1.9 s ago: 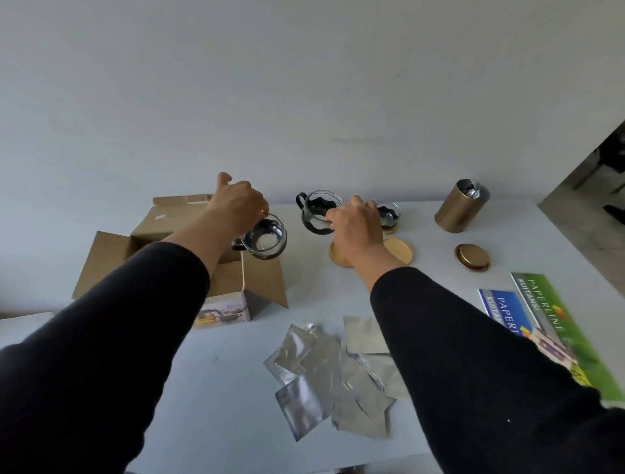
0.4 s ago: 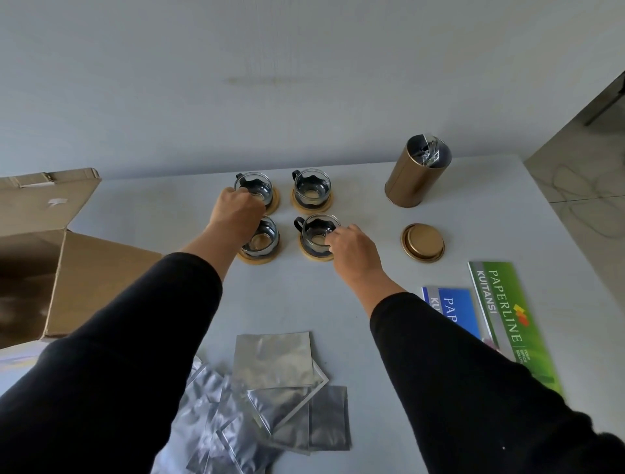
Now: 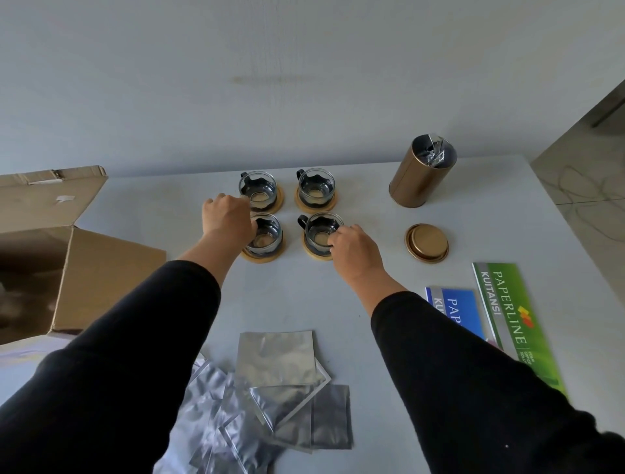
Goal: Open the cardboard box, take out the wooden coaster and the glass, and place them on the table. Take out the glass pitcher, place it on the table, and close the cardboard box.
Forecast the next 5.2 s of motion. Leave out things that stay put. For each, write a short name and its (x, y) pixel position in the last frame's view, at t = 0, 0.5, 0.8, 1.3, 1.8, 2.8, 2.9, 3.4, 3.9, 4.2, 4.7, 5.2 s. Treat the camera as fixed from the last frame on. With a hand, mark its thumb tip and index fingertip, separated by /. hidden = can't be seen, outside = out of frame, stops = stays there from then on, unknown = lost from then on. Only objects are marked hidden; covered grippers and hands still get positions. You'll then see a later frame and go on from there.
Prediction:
glass cup with black handle: (263, 236) (259, 236) (242, 240) stops
glass pitcher with black lid: hidden hidden outside outside outside outside outside outside outside (104, 199) (162, 197) (168, 200)
left hand: (250, 219)/(240, 212) (237, 215)/(235, 217) (228, 199)/(218, 206) (8, 200)/(10, 214) outside outside outside outside outside (54, 143)/(93, 139) (132, 162)/(152, 157) (139, 168)/(158, 162)
right hand: (340, 243)/(333, 237) (335, 242)/(330, 236) (323, 234)/(323, 222) (165, 222)/(175, 209) outside outside outside outside outside (92, 215)/(130, 137) (152, 213)/(179, 158) (162, 216)/(187, 160)

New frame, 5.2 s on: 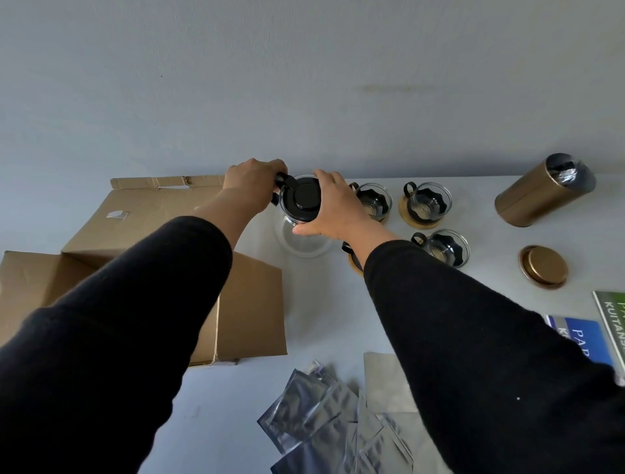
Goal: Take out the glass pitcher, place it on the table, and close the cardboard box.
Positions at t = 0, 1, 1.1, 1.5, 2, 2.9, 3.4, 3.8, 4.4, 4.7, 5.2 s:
glass pitcher with black lid: (305, 214) (275, 239) stops
cardboard box with red lid: (181, 288) (181, 288) (181, 288) (168, 291) (161, 300) (182, 284) (183, 281) (161, 293) (162, 305) (162, 303) (164, 298)
left hand: (266, 177)/(279, 170) (96, 250)/(118, 212) (47, 280)/(59, 235) (14, 354)/outside (46, 361)/(38, 315) (64, 247)/(58, 236) (5, 192)/(62, 204) outside (15, 374)/(23, 330) (17, 370)/(25, 333) (27, 367)/(34, 330)
right hand: (294, 229)/(314, 171) (227, 304)/(257, 278) (218, 323)/(251, 303) (217, 349)/(239, 346) (193, 377)/(209, 371) (198, 253)/(199, 264) (212, 197)/(203, 221) (220, 243)/(201, 246) (189, 370)/(224, 327) (155, 375)/(176, 360) (127, 381)/(128, 370)

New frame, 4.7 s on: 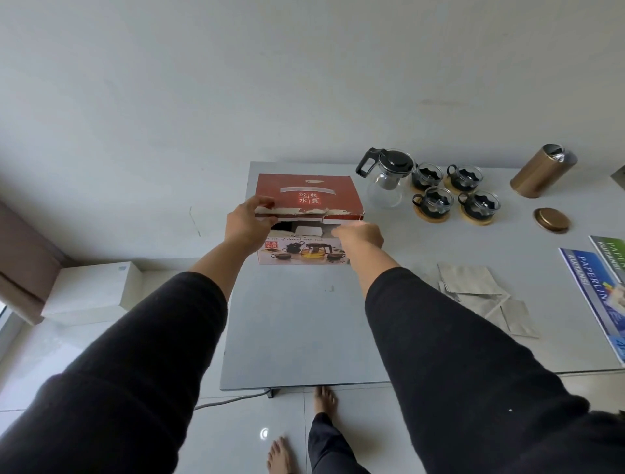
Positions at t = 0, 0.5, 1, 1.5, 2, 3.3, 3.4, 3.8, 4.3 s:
left hand: (273, 214)/(272, 199) (273, 218)/(270, 203) (263, 209)/(270, 202) (269, 210)/(269, 202) (269, 212)/(269, 209) (284, 208)/(283, 198) stops
right hand: (337, 231)/(341, 230) (318, 236)/(314, 234) (323, 236)/(321, 233) (325, 236)/(324, 235) (324, 233)/(326, 232) (375, 223)/(372, 204) (381, 222)/(373, 206) (371, 223)/(367, 213) (319, 236)/(322, 216)

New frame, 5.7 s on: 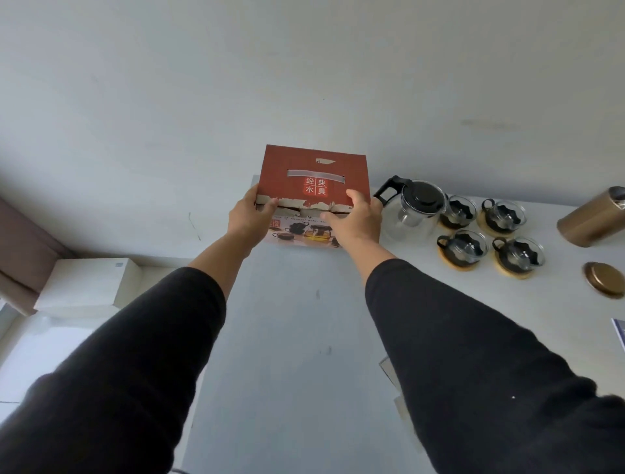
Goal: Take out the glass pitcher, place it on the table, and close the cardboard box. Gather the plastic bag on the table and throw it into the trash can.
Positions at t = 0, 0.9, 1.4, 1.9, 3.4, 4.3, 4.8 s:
bunch of silver plastic bags: (398, 396) (398, 396) (398, 396) (398, 396) (468, 384) stops
left hand: (274, 196)/(266, 182) (270, 198)/(250, 195) (359, 285)/(339, 277) (433, 361)/(387, 344) (464, 405)/(426, 344) (471, 380)/(446, 362) (460, 383)/(448, 358)
right hand: (326, 210)/(350, 188) (338, 206)/(369, 181) (423, 301)/(453, 281) (517, 382)/(536, 363) (473, 386)/(485, 375) (467, 390)/(493, 357) (469, 393)/(494, 343)

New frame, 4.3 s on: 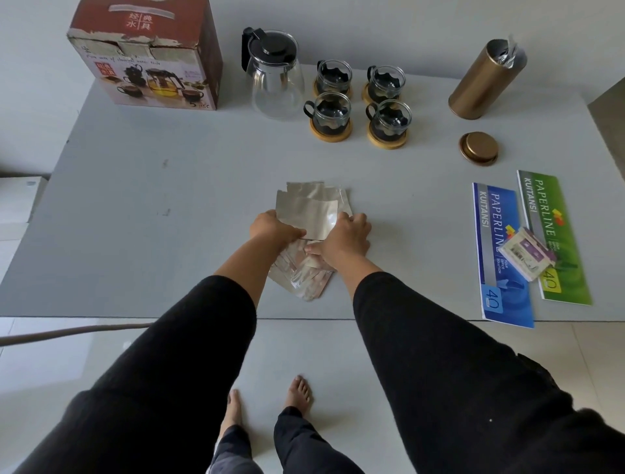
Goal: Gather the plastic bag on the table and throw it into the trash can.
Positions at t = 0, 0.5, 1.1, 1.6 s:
right hand: (305, 242)/(340, 216) (303, 244)/(338, 200) (305, 242)/(322, 221) (312, 239)/(315, 232)

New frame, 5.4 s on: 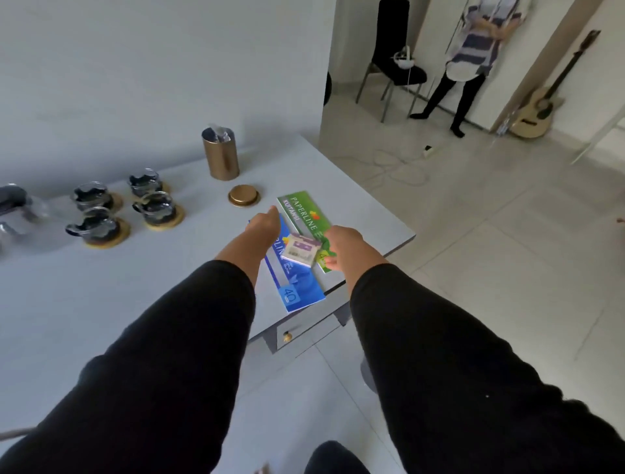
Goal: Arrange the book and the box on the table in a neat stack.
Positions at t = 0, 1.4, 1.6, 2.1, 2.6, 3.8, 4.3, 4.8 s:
blue Paperline receipt book: (290, 269) (286, 262) (286, 259) (285, 243) (315, 231) (315, 224) (295, 201) (283, 178)
green Paperline receipt book: (310, 224) (310, 224) (310, 224) (315, 220) (332, 231) (319, 204) hidden hidden
small white and purple box: (301, 250) (285, 266) (285, 263) (284, 244) (315, 237) (317, 231) (298, 207) (286, 185)
left hand: (273, 204)/(268, 221) (277, 244)/(267, 254) (275, 246)/(266, 253) (276, 225)/(265, 233) (302, 216)/(291, 224) (314, 222)/(302, 228) (292, 203)/(284, 203) (280, 179)/(270, 185)
right hand: (327, 235)/(331, 236) (274, 253)/(291, 253) (274, 249)/(290, 249) (276, 232)/(294, 225) (315, 219)/(321, 208) (312, 220)/(320, 222) (294, 198)/(302, 200) (282, 177)/(288, 178)

